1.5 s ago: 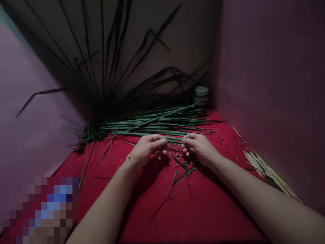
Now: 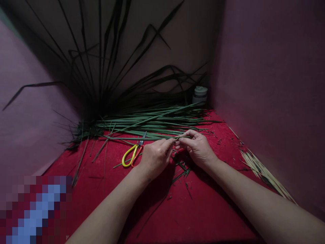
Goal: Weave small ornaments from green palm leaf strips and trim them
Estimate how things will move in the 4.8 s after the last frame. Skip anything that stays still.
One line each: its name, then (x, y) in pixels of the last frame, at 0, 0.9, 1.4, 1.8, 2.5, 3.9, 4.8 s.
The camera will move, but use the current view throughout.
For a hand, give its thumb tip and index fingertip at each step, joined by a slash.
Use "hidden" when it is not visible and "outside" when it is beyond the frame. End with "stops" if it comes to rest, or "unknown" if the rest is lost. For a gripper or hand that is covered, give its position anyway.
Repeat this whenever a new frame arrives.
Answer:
left hand: (173, 146)/(176, 141) (173, 147)/(176, 143) (171, 146)/(174, 144) (171, 146)/(174, 142) (174, 148)/(174, 149) (173, 147)/(180, 150) (173, 147)/(181, 148)
right hand: (178, 138)/(182, 138) (176, 140)/(181, 139) (178, 140)/(182, 138) (178, 140)/(181, 138) (175, 142)/(179, 140) (174, 143)/(176, 142) (175, 143)/(177, 143)

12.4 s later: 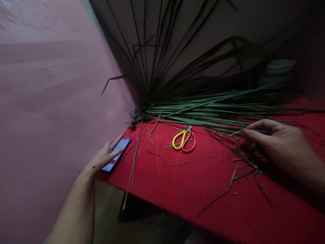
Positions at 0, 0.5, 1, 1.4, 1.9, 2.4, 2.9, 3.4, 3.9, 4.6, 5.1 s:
long green palm leaf strip: (216, 129) (217, 127) (219, 127) (213, 120) (209, 118) (206, 123) (207, 121) (209, 120) (254, 82) (205, 86) (212, 70)
left hand: (122, 148)/(113, 141) (123, 150)/(113, 141) (124, 147)/(110, 138) (202, 120)/(199, 119) (239, 128)/(235, 128) (236, 135)/(236, 129) (208, 128)/(210, 123) (158, 115)/(160, 110) (152, 111)/(151, 114) (234, 108)/(233, 105) (242, 99)/(235, 103)
right hand: (240, 131)/(244, 131) (241, 131)/(245, 134) (242, 129)/(246, 132) (249, 122)/(250, 126) (249, 124)/(247, 128) (248, 128)/(249, 131) (250, 126)/(254, 128) (272, 120)/(275, 124) (324, 110)/outside (261, 125)/(267, 122) (242, 127)/(234, 121)

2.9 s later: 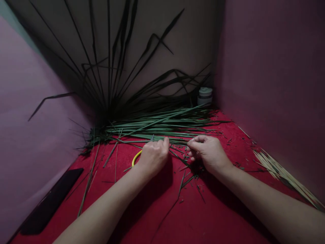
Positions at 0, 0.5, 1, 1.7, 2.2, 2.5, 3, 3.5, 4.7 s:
long green palm leaf strip: (160, 141) (158, 142) (187, 108) (152, 113) (154, 102) (155, 102) (169, 110) (169, 113) (163, 117)
left hand: (162, 147)/(166, 140) (116, 138)/(119, 132) (108, 135)/(108, 137) (173, 131)/(175, 126) (178, 123)/(175, 126) (177, 125)/(172, 130) (178, 130)/(173, 133) unknown
right hand: (187, 143)/(190, 144) (196, 138)/(199, 140) (223, 127)/(225, 125) (194, 141)/(195, 139) (181, 145)/(177, 140) (182, 140)/(178, 142) (181, 141)/(186, 143) (180, 143)/(184, 146) (183, 149)/(179, 152)

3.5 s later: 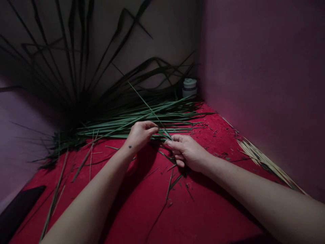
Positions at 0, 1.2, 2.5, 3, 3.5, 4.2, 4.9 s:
long green palm leaf strip: (150, 108) (144, 113) (127, 107) (127, 114) (128, 118) (121, 122) (126, 124)
right hand: (165, 142)/(169, 144) (169, 147)/(165, 151) (164, 152)/(165, 155) (167, 150)/(170, 155) (169, 149)/(170, 156) (171, 149)/(171, 158) (168, 149)/(169, 153)

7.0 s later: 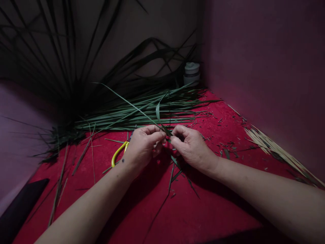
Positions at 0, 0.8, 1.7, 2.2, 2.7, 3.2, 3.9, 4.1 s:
long green palm leaf strip: (135, 107) (136, 103) (129, 98) (120, 107) (120, 107) (110, 98) (123, 123) (137, 97)
left hand: (167, 135)/(164, 139) (167, 133)/(163, 138) (168, 145)/(168, 142) (168, 146)/(163, 145) (166, 147)/(160, 146) (168, 149)/(170, 146) (168, 144)/(165, 146) (170, 138)/(166, 142)
right hand: (173, 139)/(174, 143) (173, 140)/(174, 143) (173, 143)/(174, 148) (172, 144)/(173, 150) (171, 144)/(171, 149) (171, 145)/(172, 149) (169, 140)/(172, 144) (170, 139)/(173, 142)

